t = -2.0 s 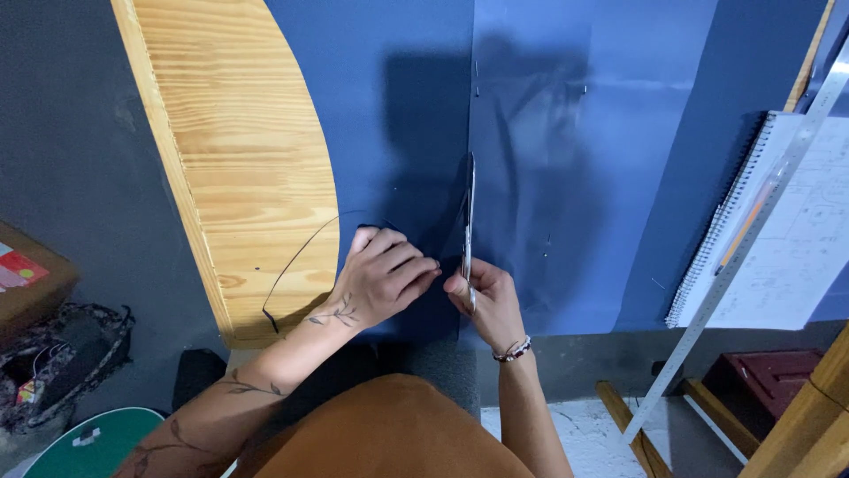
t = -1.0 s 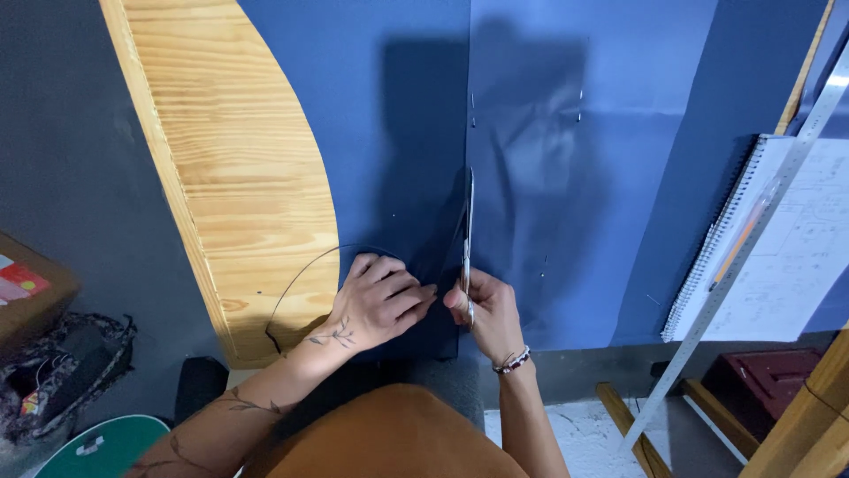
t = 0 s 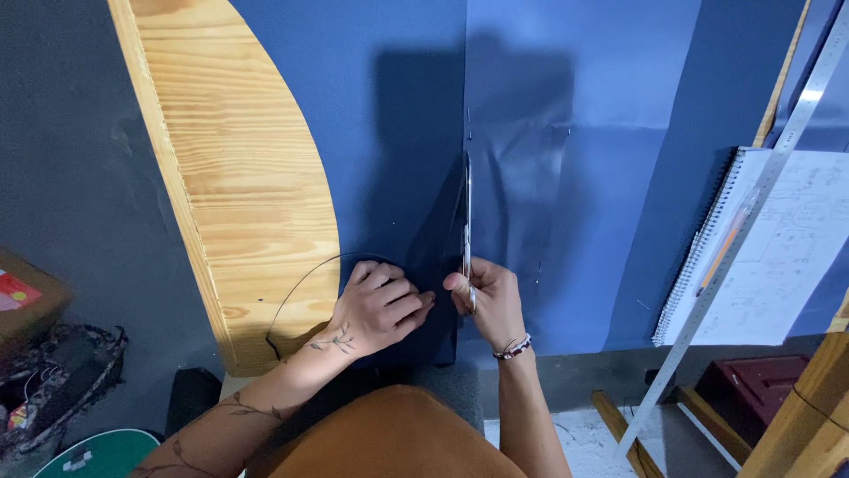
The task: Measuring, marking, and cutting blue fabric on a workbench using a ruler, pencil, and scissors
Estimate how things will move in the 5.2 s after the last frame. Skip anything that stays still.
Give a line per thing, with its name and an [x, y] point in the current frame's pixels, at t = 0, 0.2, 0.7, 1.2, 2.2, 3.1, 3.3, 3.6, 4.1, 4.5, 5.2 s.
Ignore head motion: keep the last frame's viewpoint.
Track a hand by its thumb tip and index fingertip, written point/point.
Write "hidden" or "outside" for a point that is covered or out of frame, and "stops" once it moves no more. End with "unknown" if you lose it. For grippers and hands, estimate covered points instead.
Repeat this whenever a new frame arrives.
metal scissors: [467, 236] [468, 216] [471, 202] [472, 192] [475, 137] [476, 120] [477, 122] [476, 127] [478, 120] [477, 89] [487, 118]
thin blue fabric strip: [337, 256] [337, 256] [339, 257] [340, 257] [337, 259] [357, 249] stops
right hand: [437, 271]/[456, 296] [437, 256]/[455, 284] [441, 240]/[454, 268] [441, 229]/[461, 264] [446, 173]/[467, 217] [449, 159]/[477, 200] [449, 162]/[482, 198] [449, 170]/[470, 199] [466, 155]/[475, 196] [450, 135]/[474, 172] [484, 152]/[496, 196]

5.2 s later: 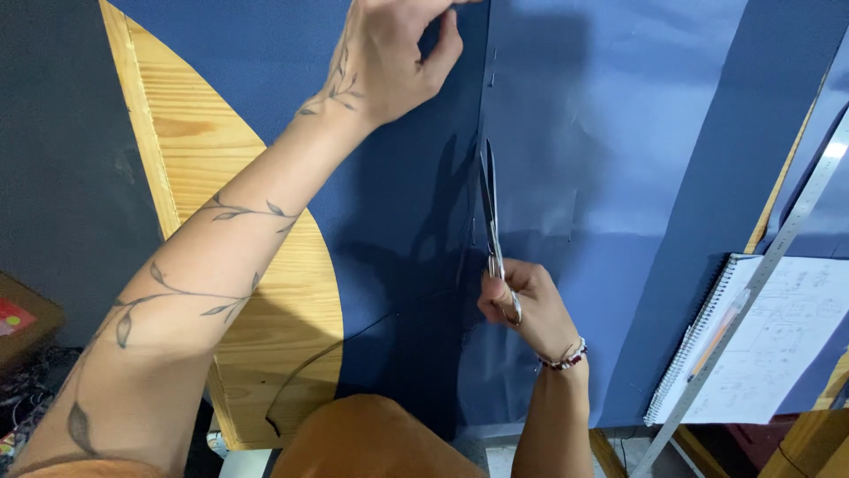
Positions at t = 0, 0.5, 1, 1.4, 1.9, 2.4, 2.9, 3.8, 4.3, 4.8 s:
metal scissors: [494, 236] [499, 223] [488, 205] [487, 179] [485, 180] [485, 178] [484, 172] [484, 171] [486, 204] [572, 342]
left hand: [449, 21]/[438, 31] [480, 209]/[452, 98] [466, 202]/[450, 102] [473, 219]/[447, 104] [477, 237]/[447, 107] [474, 237]/[446, 106] [475, 231]/[446, 106] [472, 233]/[446, 105] [468, 245]/[446, 105] [490, 260]/[489, 165]
right hand: [490, 279]/[500, 305] [494, 268]/[500, 296] [478, 251]/[487, 286] [463, 225]/[461, 243] [460, 226]/[475, 257] [461, 224]/[475, 257] [455, 216]/[473, 251] [449, 217]/[475, 253] [461, 248]/[486, 280] [546, 374]/[546, 400]

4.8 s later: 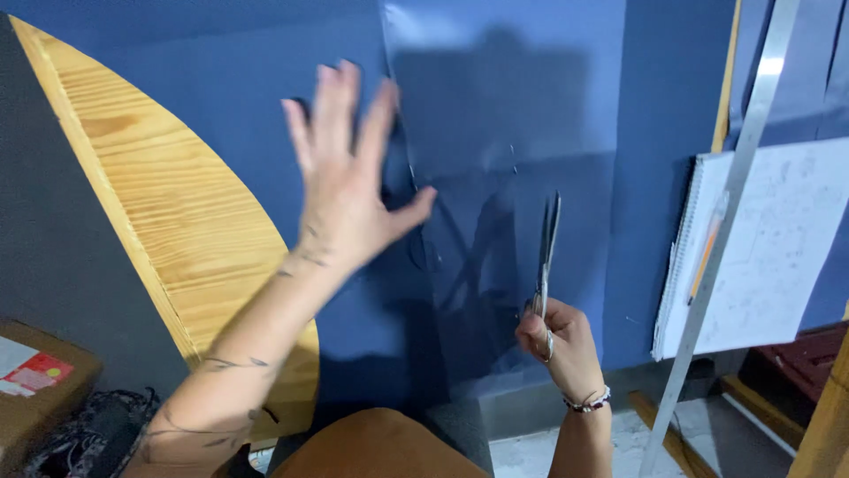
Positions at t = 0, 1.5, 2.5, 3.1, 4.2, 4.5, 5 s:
metal scissors: [545, 276] [529, 211] [522, 192] stops
left hand: [436, 202]/[400, 96] [512, 224]/[513, 186] [512, 26]/outside [493, 13]/outside [493, 71]/outside [494, 71]/outside [494, 67]/outside
right hand: [521, 312]/[530, 341] [524, 262]/[533, 277] [506, 235]/[525, 257] [512, 237]/[524, 256] [500, 233]/[513, 255] stops

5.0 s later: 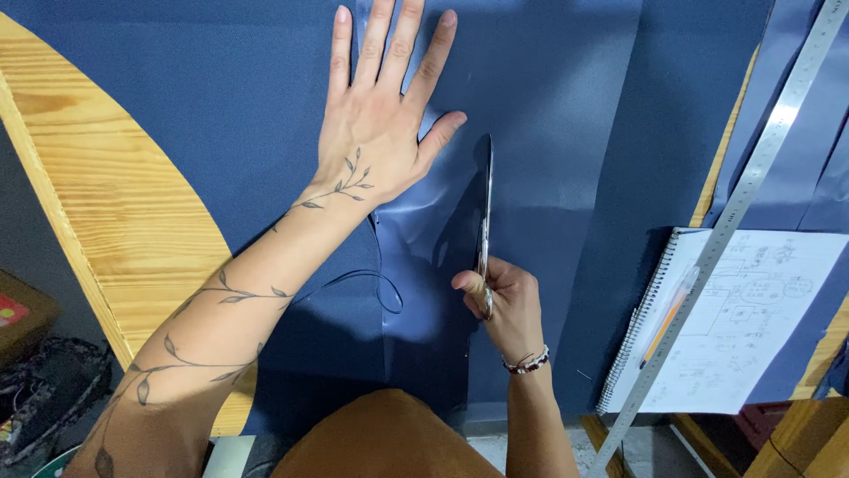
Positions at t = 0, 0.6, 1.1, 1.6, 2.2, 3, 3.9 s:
metal scissors: [486, 231] [486, 217] [488, 201] [489, 186] [493, 171] [495, 141] [496, 133]
right hand: [456, 276]/[468, 296] [453, 261]/[473, 289] [454, 246]/[472, 272] [455, 231]/[474, 262] [457, 217]/[477, 247] [461, 189]/[474, 221] [458, 182]/[482, 219]

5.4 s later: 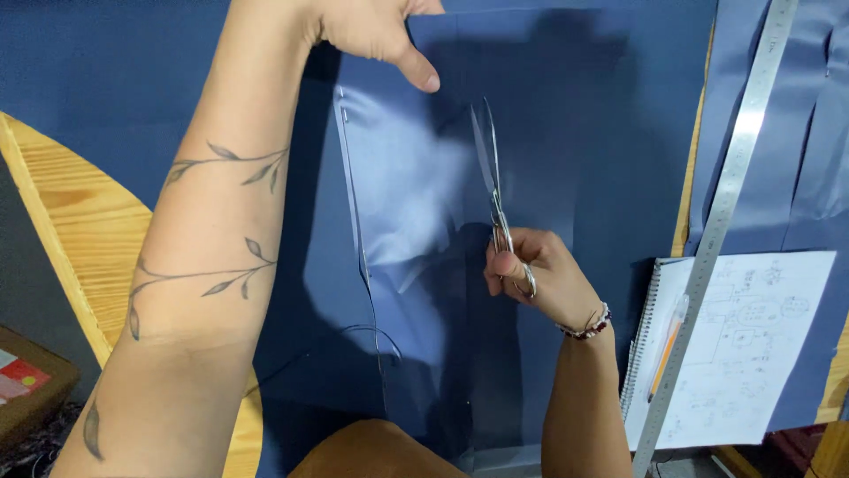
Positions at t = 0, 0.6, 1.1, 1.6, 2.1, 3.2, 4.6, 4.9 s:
metal scissors: [499, 207] [476, 174] [473, 165] [474, 168] [467, 130] [495, 136] [380, 220] [364, 208]
shiny light blue fabric panel: [467, 239] [471, 206] [465, 200] [466, 199] [465, 197] [465, 187] stops
thin blue fabric strip: [363, 328] [363, 328] [363, 328] [363, 328] [363, 328] hidden [339, 200] [323, 215]
left hand: [434, 84]/[451, 13] [441, 65]/[470, 16] [445, 60]/outside [442, 54]/outside [446, 6]/outside [405, 33]/outside [333, 120]/[318, 116] [308, 112]/[309, 125]
right hand: [500, 257]/[500, 280] [449, 224]/[470, 249] [449, 212]/[463, 243] [439, 214]/[462, 244] [439, 172]/[460, 212] [459, 194]/[470, 223] [364, 257]/[384, 292] [348, 248]/[372, 289]

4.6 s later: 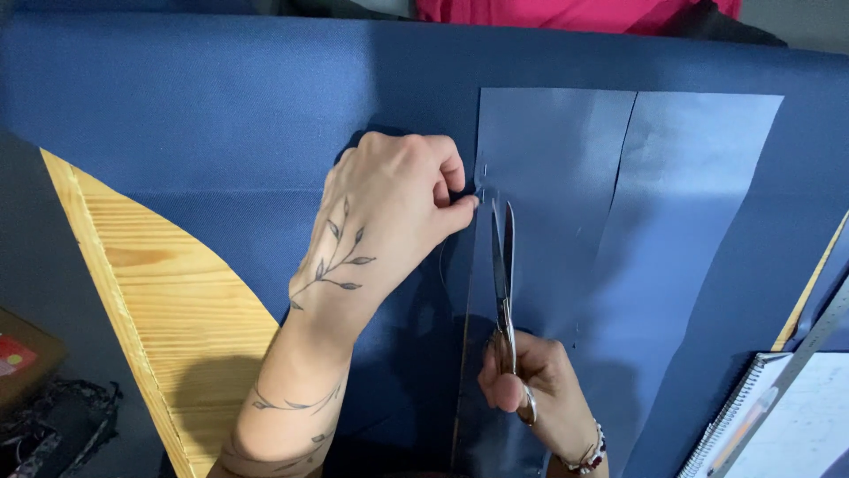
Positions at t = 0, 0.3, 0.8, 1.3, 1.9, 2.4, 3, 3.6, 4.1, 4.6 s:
metal scissors: [505, 316] [493, 306] [493, 295] [486, 290] [479, 287] [482, 289] [486, 275] [493, 270] [488, 278] [487, 270]
thin blue fabric strip: [442, 272] [428, 292] [423, 294] [428, 298] [427, 298] [425, 297] [431, 292] [424, 288] [415, 286] [415, 291]
left hand: [469, 204]/[454, 199] [454, 203]/[452, 216] [467, 204]/[459, 223] [466, 212]/[461, 229] [466, 211]/[455, 225] [468, 209]/[456, 225] [468, 210]/[457, 225] [451, 211]/[439, 225] [451, 212]/[444, 218] [456, 212]/[450, 221]
right hand: [515, 384]/[495, 387] [505, 379]/[488, 389] [505, 365]/[496, 381] [469, 345]/[478, 382] [456, 339]/[468, 376] [463, 345]/[478, 374] [460, 328]/[483, 363] [500, 334]/[500, 364] [466, 334]/[484, 366] [458, 326]/[485, 359]

